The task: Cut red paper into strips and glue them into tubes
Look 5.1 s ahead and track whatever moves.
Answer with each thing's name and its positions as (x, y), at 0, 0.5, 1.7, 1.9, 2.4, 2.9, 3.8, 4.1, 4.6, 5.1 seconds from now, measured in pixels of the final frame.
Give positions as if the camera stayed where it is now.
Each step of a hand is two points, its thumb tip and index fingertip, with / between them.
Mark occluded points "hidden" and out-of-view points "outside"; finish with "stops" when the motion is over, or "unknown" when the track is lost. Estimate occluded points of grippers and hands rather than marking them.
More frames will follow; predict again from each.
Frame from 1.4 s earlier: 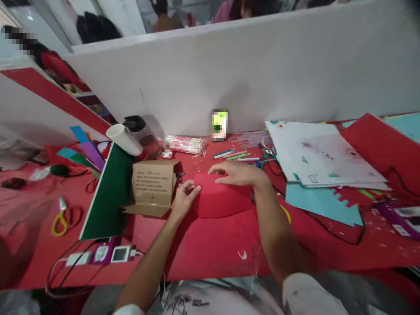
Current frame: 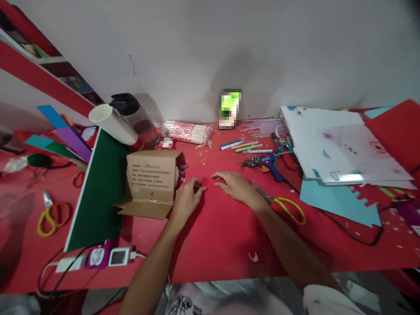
red paper sheet: (225, 206) (223, 206) (223, 207) (223, 207) (223, 209) (223, 209) (231, 214) stops
light green pen: (249, 148) (249, 148) (249, 148) (249, 148) (249, 148) (249, 148) (249, 148) (249, 148) (237, 147) (218, 163)
left hand: (204, 188)/(203, 186) (203, 187)/(201, 184) (205, 189)/(203, 185) (205, 189)/(203, 185) (205, 192)/(203, 187) (204, 192)/(203, 189) (205, 198)/(217, 191) stops
right hand: (215, 184)/(209, 180) (215, 182)/(209, 179) (220, 183)/(214, 181) (220, 183)/(214, 181) (220, 183)/(214, 181) (220, 184)/(214, 182) (222, 184)/(219, 179) (245, 149)/(241, 149) (237, 147)/(236, 147) (216, 167)/(217, 165)

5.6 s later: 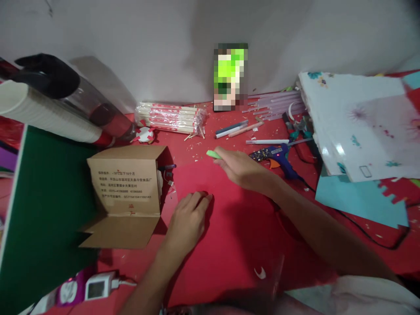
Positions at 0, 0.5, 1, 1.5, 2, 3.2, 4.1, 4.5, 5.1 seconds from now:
light green pen: (216, 155) (219, 116) (230, 183) (234, 185) (235, 184) (236, 190) (230, 144) (224, 144) (230, 210)
left hand: (202, 207)/(213, 197) (202, 206)/(212, 198) (198, 210)/(212, 192) (197, 211)/(213, 191) (198, 210)/(213, 191) (200, 207)/(213, 192) (199, 207)/(211, 200) (198, 209)/(208, 208) (208, 204)/(209, 199)
right hand: (215, 159)/(212, 162) (214, 109)/(205, 115) (217, 181)/(226, 183) (222, 187)/(222, 187) (221, 186)/(224, 190) (219, 188)/(222, 190) (226, 143)/(219, 140) (219, 144)/(215, 142) (210, 208)/(211, 202)

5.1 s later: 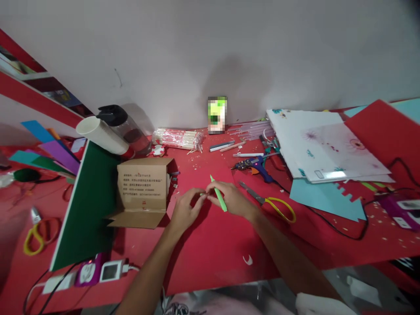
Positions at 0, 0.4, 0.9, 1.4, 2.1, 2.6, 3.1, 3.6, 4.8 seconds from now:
red paper sheet: (222, 221) (222, 221) (222, 221) (222, 221) (222, 221) (222, 221) (222, 221) (224, 212) (222, 204)
light green pen: (219, 195) (231, 182) (221, 186) (219, 184) (218, 145) (220, 154) stops
left hand: (205, 196)/(206, 194) (203, 194)/(200, 193) (206, 198)/(202, 199) (203, 199)/(202, 199) (201, 196)/(198, 184) (203, 199)/(203, 187) (205, 200)/(205, 186) (197, 192)/(197, 184) (194, 188)/(195, 180)
right hand: (206, 196)/(207, 194) (219, 181)/(216, 186) (211, 190)/(215, 192) (207, 189)/(212, 193) (219, 155)/(217, 153) (214, 192)/(212, 183) (221, 196)/(218, 190) (220, 189)/(221, 189) (215, 182)/(216, 184)

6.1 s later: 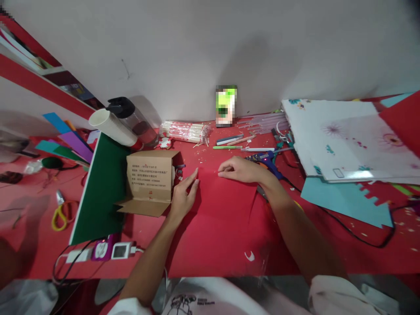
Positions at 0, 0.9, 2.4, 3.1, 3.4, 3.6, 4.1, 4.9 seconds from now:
red paper sheet: (225, 197) (224, 197) (224, 197) (275, 178) (272, 159) (278, 153) (227, 180) (237, 202)
red paper sheet: hidden hidden hidden (224, 219) (224, 217) (222, 207) (219, 221) hidden
left hand: (197, 181)/(198, 170) (197, 181)/(197, 168) (197, 182)/(197, 168) (216, 213)/(213, 186) (209, 200)/(209, 198) (204, 192)/(206, 192) (192, 178)/(190, 180) (203, 185)/(202, 184)
right hand: (218, 176)/(219, 179) (218, 176)/(217, 178) (217, 175)/(217, 177) (274, 150)/(275, 147) (278, 141)/(276, 139) (280, 136)/(275, 137) (233, 161)/(232, 161) (228, 180)/(227, 184)

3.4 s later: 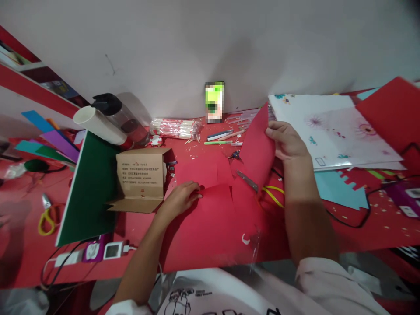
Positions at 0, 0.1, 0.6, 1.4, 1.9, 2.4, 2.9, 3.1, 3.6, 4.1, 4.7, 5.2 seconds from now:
red paper sheet: (259, 151) (263, 144) (217, 174) (228, 194) (221, 195) (217, 191) (215, 193) (215, 194) (214, 194) (214, 194) (215, 195) (216, 198)
red paper sheet: (217, 210) (214, 201) (211, 213) hidden hidden hidden hidden hidden hidden hidden hidden hidden
left hand: (201, 195)/(201, 193) (196, 187)/(198, 187) (183, 173)/(182, 176) (194, 180)/(194, 180) (195, 180)/(197, 180) (190, 176)/(193, 174) (191, 174)/(191, 181) (190, 175)/(192, 180) (192, 174)/(190, 183) (192, 174)/(187, 184) (190, 175)/(187, 183) (191, 179)/(191, 179)
right hand: (262, 132)/(261, 131) (264, 128)/(260, 129) (221, 154)/(221, 155) (218, 173)/(217, 178) (212, 175)/(212, 178) (208, 171)/(207, 176) (205, 174)/(202, 177) (204, 174)/(204, 177) (206, 174)/(205, 177) stops

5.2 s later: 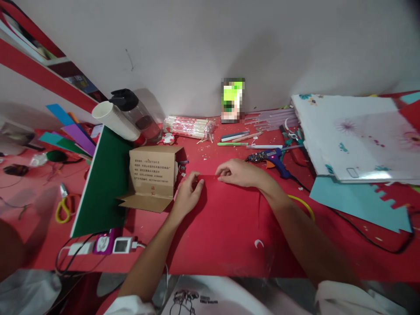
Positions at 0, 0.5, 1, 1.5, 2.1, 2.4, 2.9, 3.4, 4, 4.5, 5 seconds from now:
light green pen: (232, 144) (232, 144) (232, 144) (227, 144) (222, 137) (215, 139) (227, 162) (224, 173) stops
right hand: (219, 179)/(216, 180) (217, 181)/(213, 183) (217, 181)/(214, 181) (236, 150)/(233, 147) (232, 143)/(227, 140) (219, 143)/(219, 143) (219, 157)/(222, 168) (215, 178)/(214, 177) (217, 180)/(218, 180) stops

